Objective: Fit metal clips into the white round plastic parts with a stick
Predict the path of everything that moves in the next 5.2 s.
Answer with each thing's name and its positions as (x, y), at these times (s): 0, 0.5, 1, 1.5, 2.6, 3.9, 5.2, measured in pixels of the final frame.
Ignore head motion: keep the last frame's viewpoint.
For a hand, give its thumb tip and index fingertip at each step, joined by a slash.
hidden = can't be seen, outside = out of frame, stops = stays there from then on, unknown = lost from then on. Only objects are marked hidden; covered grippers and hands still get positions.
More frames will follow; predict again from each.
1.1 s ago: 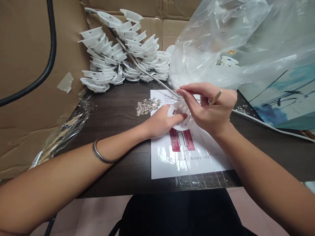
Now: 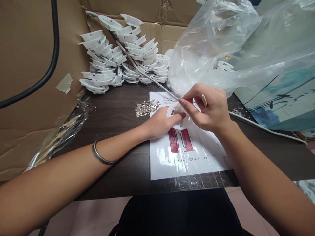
white round plastic part: (179, 116) (179, 117) (179, 119) (180, 118) (180, 122) (181, 124) (179, 130)
wooden stick: (204, 100) (204, 102) (201, 100) (195, 99) (212, 95) (203, 96) (193, 98)
left hand: (186, 115)/(183, 121) (186, 116)/(182, 121) (187, 116)/(182, 123) (187, 118)/(183, 121) (186, 108)/(177, 127) (187, 110)/(185, 124) (186, 118)/(182, 127)
right hand: (180, 102)/(183, 107) (185, 107)/(188, 110) (181, 110)/(187, 110) (175, 111)/(184, 108) (216, 69)/(195, 89) (204, 72)/(189, 95) (185, 80)/(186, 112)

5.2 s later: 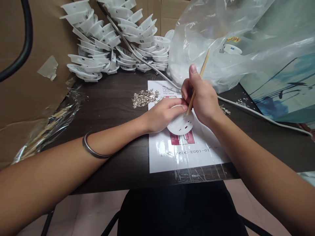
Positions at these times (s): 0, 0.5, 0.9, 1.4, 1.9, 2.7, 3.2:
wooden stick: (197, 83) (194, 86) (194, 86) (193, 84) (187, 86) stops
left hand: (187, 107)/(183, 117) (187, 109)/(181, 119) (188, 109)/(180, 120) (187, 110)/(180, 122) (187, 114)/(189, 124) (186, 114)/(185, 125) (185, 115)/(186, 125)
right hand: (189, 61)/(188, 100) (184, 68)/(184, 103) (183, 68)/(184, 102) (181, 69)/(185, 104) (175, 79)/(185, 109) (175, 75)/(186, 106) (173, 81)/(187, 106)

